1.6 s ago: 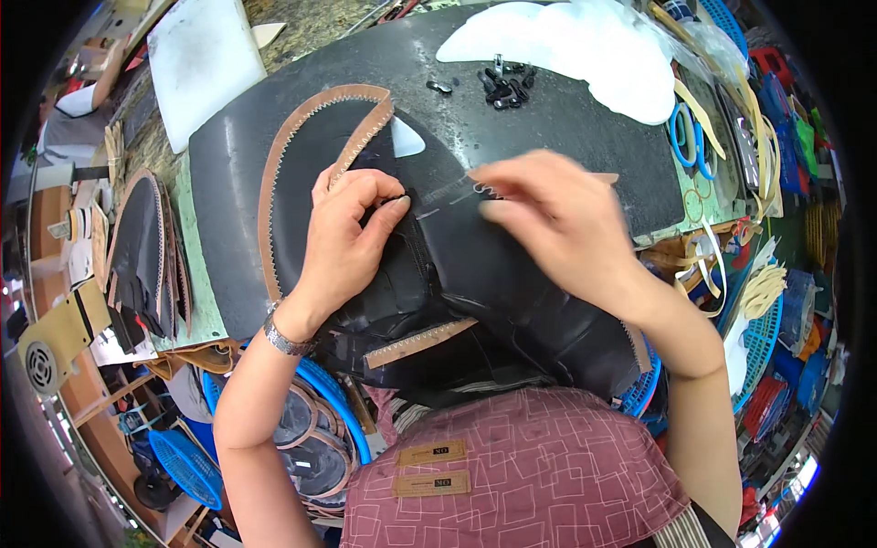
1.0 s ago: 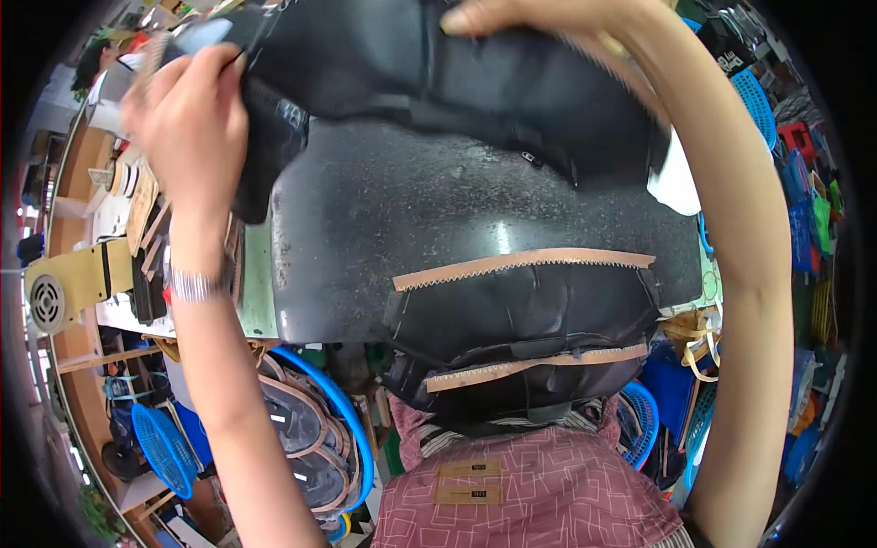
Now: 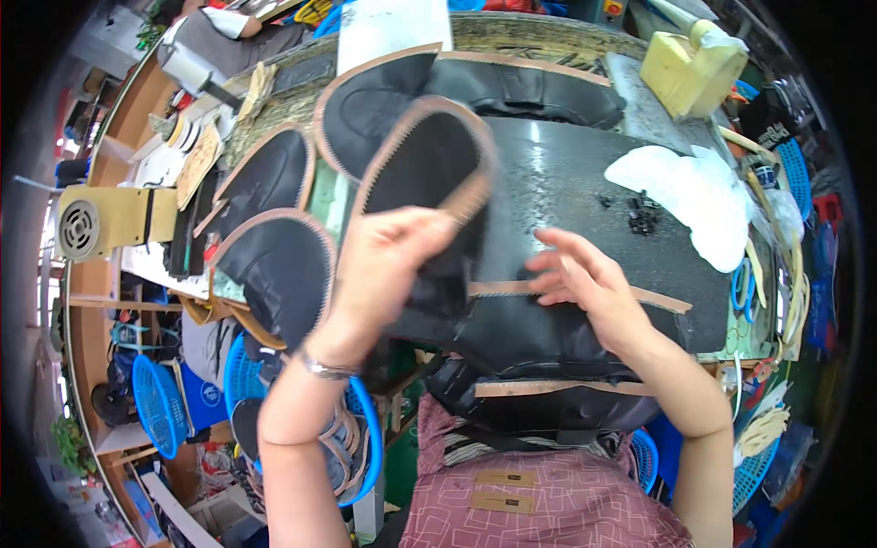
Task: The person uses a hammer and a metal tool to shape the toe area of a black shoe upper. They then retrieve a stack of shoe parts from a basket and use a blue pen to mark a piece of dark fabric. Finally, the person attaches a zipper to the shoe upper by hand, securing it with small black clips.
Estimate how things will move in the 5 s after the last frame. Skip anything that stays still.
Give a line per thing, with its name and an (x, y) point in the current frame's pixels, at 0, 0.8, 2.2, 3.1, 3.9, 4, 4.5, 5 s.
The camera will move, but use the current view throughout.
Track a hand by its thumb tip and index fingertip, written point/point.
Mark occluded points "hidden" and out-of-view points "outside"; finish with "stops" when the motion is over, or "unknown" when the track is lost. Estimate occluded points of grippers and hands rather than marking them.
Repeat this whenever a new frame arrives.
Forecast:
black shoe vamp with curved tan trim: (422, 205) (501, 207) (484, 222) (483, 223) (481, 226) (481, 226) (473, 223) (474, 230)
long black heel panel with tan trim: (562, 329) (562, 329) (562, 329) (562, 329) (562, 329) (562, 329) (559, 331) (635, 283)
small black zipper slider: (604, 201) (604, 201) (580, 241) (565, 250) (568, 253) (566, 251) hidden hidden
left hand: (439, 220)/(448, 221) (570, 278)/(603, 257) (556, 264)/(548, 262) (555, 259)/(549, 258) (555, 261)/(548, 259) (555, 261)/(551, 257) (555, 240)/(550, 234) (535, 259)/(533, 260)
right hand: (557, 266)/(540, 243) (554, 225)/(550, 213) (582, 237)/(585, 211) (574, 255)/(577, 238) (570, 248)/(566, 237) (568, 256)/(566, 241) (543, 352)/(540, 304) (640, 307)/(650, 276)

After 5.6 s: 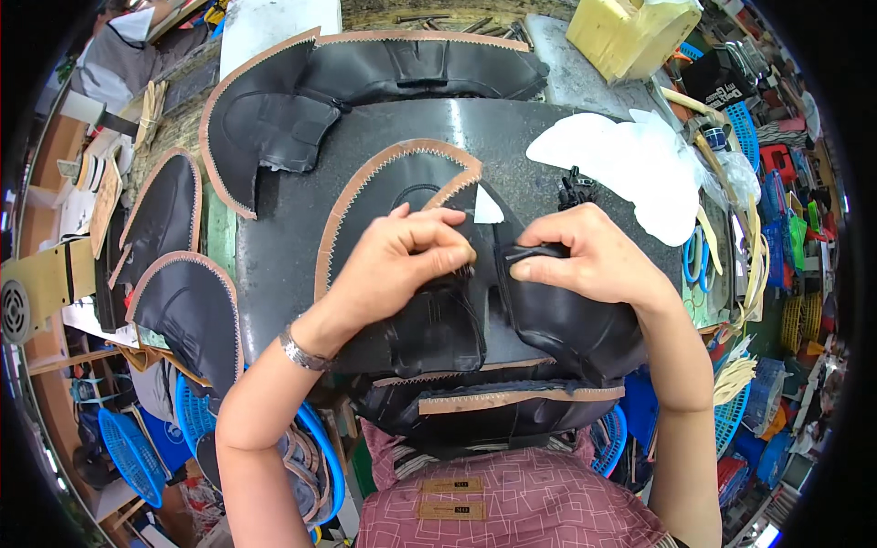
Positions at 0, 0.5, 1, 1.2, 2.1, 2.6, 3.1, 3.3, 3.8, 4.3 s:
black shoe vamp with curved tan trim: (404, 240) (397, 239) (395, 238) (395, 238) (398, 240) (386, 226) (390, 248) (274, 142) (263, 85) (263, 85)
long black heel panel with tan trim: (573, 312) (564, 336) (562, 337) (562, 331) (558, 308) (545, 317) (544, 329) (551, 184) (435, 45) (435, 45)
black shoe vamp with curved tan trim: (189, 312) (189, 312) (189, 312) (189, 312) (189, 312) (189, 312) (189, 312) (189, 312) (189, 312) (364, 251)
left hand: (467, 258)/(468, 261) (472, 246)/(470, 251) (480, 262)/(467, 260) (481, 265)/(468, 262) (484, 269)/(471, 267) (474, 257)/(462, 250) (337, 218)/(331, 191) (187, 150)/(190, 120) (239, 381)/(224, 332) (438, 236)/(449, 262)
right hand: (518, 277)/(521, 253) (513, 317)/(517, 297) (511, 303)/(515, 286) (509, 298)/(515, 276) (500, 308)/(501, 300) (556, 281)/(569, 263) (554, 345)/(573, 286) (575, 160)/(572, 105) (401, 158)/(367, 100) (477, 246)/(468, 220)

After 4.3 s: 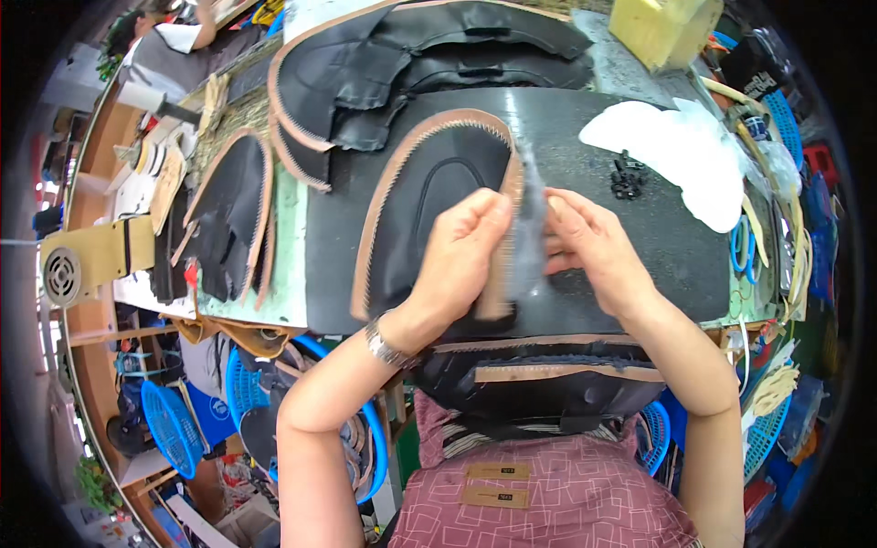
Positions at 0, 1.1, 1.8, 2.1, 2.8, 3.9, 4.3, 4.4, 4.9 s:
black shoe vamp with curved tan trim: (441, 212) (481, 234) (469, 238) (464, 245) (462, 243) (461, 245) (457, 239) stops
long black heel panel with tan trim: (559, 392) (559, 392) (559, 392) (559, 392) (559, 392) (560, 389) (574, 396) (566, 406) (594, 323)
small black zipper slider: hidden hidden (632, 199) (609, 231) (552, 257) (552, 265) (552, 267) (552, 270) hidden
left hand: (507, 206)/(516, 231) (516, 225)/(517, 206) (529, 299)/(529, 289) (540, 291)/(530, 281) (538, 278)/(534, 274) (560, 284)/(557, 280) (547, 260)/(548, 258) (545, 263)/(546, 265) (539, 291)/(538, 286)
right hand: (543, 213)/(533, 197) (549, 279)/(543, 259) (636, 210)/(641, 196) (607, 243)/(608, 223) (555, 272)/(551, 221) (523, 386)/(523, 361) (527, 407)/(523, 381) (549, 416)/(541, 392) (563, 282)/(559, 237)

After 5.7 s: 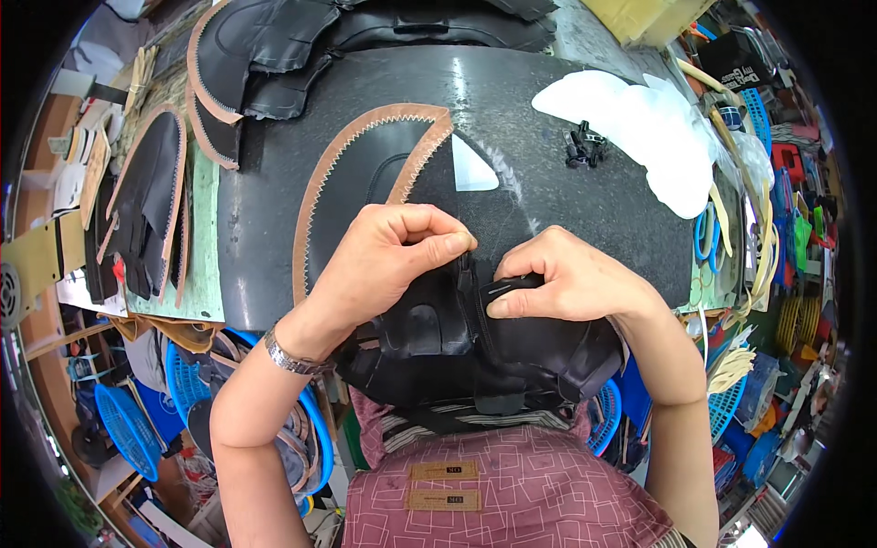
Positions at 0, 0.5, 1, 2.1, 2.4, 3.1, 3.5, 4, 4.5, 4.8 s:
black shoe vamp with curved tan trim: (381, 219) (381, 217) (372, 217) (371, 224) (371, 222) (369, 221) (369, 220) (367, 214) (394, 215) (513, 198)
long black heel panel with tan trim: (551, 336) (548, 336) (541, 297) (536, 322) (535, 322) (533, 321) (533, 318) (527, 305) (537, 312) (539, 325)
left hand: (464, 239)/(466, 249) (468, 254)/(459, 257) (458, 228)/(452, 239) (467, 233)/(456, 237) (467, 231)/(456, 237) (463, 228)/(455, 233) (465, 228)/(452, 236) (468, 228)/(456, 220) (333, 149)/(332, 129) (204, 223)/(177, 196)
right hand: (498, 310)/(515, 295) (492, 298)/(506, 276) (483, 348)/(469, 337) (483, 266)/(476, 252) (486, 270)/(476, 255) (495, 275)/(476, 252) (491, 291)/(475, 271) (487, 329)/(486, 316) (543, 314)/(574, 247) (542, 309)/(565, 249)

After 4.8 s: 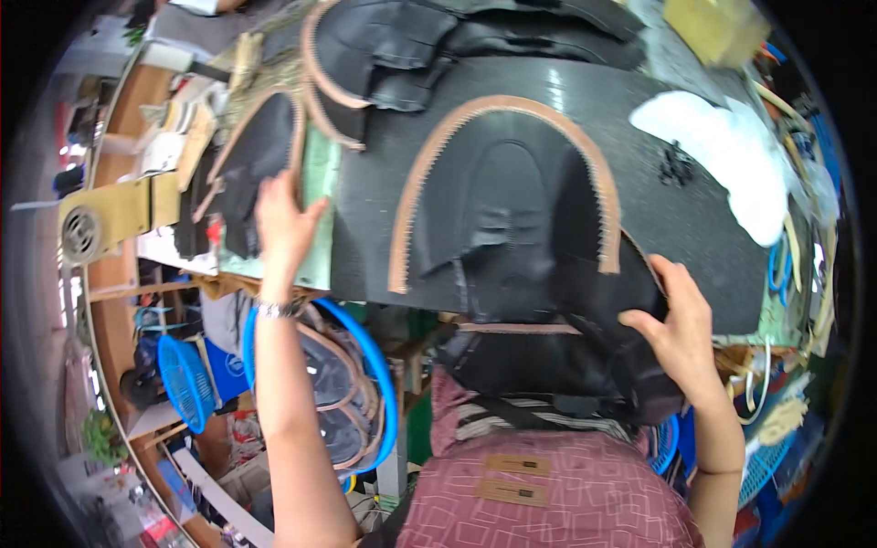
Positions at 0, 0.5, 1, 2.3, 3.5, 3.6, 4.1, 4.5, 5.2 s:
long black heel panel with tan trim: (623, 329) (641, 361) stops
black shoe vamp with curved tan trim: (258, 164) (238, 151) (501, 219) (498, 212) (492, 219) (490, 219) (493, 220) (489, 221) (508, 203)
left hand: (314, 199)/(290, 171) (235, 169)/(237, 175) (538, 237)/(536, 249) (572, 286)/(582, 261) (578, 278)/(568, 267) (573, 272)/(563, 264) (578, 258)/(571, 251) (575, 260)/(569, 255) (565, 250)/(565, 248)
right hand: (626, 316)/(653, 260) (668, 286)/(684, 233) (588, 273)/(585, 253) (607, 275)/(603, 260) (591, 275)/(598, 264) (590, 279)/(599, 269) (587, 276)/(599, 266) (586, 298)/(603, 294) (501, 395)/(504, 346)

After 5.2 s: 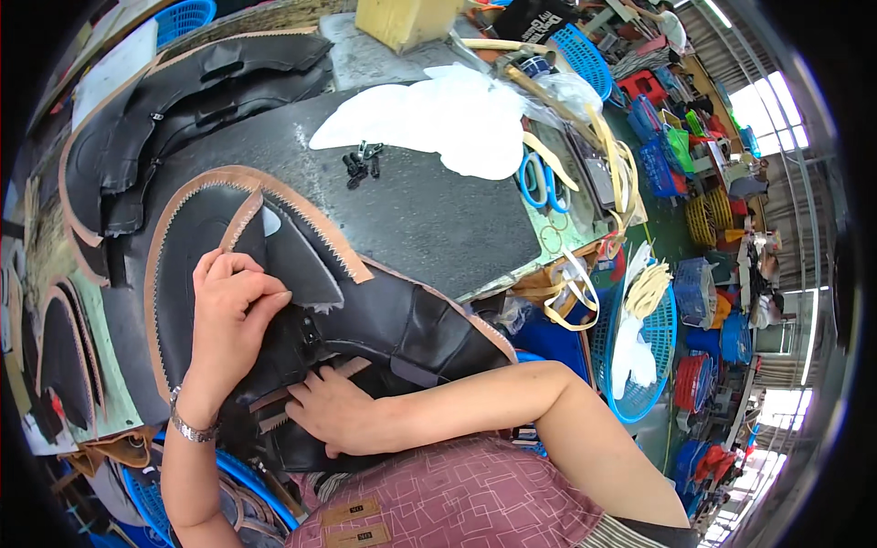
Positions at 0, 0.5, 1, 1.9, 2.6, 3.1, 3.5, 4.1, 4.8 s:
black shoe vamp with curved tan trim: (304, 253) (304, 253) (304, 253) (304, 253) (304, 253) (304, 253) (304, 253) (304, 253) (192, 260)
long black heel panel with tan trim: (411, 326) (411, 326) (411, 326) (411, 326) (411, 326) (411, 326) (411, 326) (416, 343) (424, 371)
black shoe vamp with curved tan trim: (219, 281) (195, 279) (209, 281) (207, 296) (210, 294) (213, 299) (217, 303) (207, 304) (161, 268)
long black heel panel with tan trim: (336, 418) (383, 342) (365, 272) (393, 315) (384, 313) (377, 292) (376, 295) (367, 333) (416, 307)
left hand: (280, 298)/(277, 296) (270, 296)/(265, 293) (284, 321)/(283, 316) (273, 290)/(272, 296) (285, 298)/(278, 300) (287, 291)/(277, 301) (292, 294)/(281, 303) (275, 278)/(270, 268) (97, 313)/(98, 272)
right hand: (329, 445)/(300, 402) (353, 302)/(355, 233) (296, 289)/(253, 250) (330, 321)/(341, 299) (318, 302)/(317, 277) (324, 338)/(306, 328) (321, 324)/(309, 314) (403, 335)/(398, 231) (364, 282)/(341, 210)

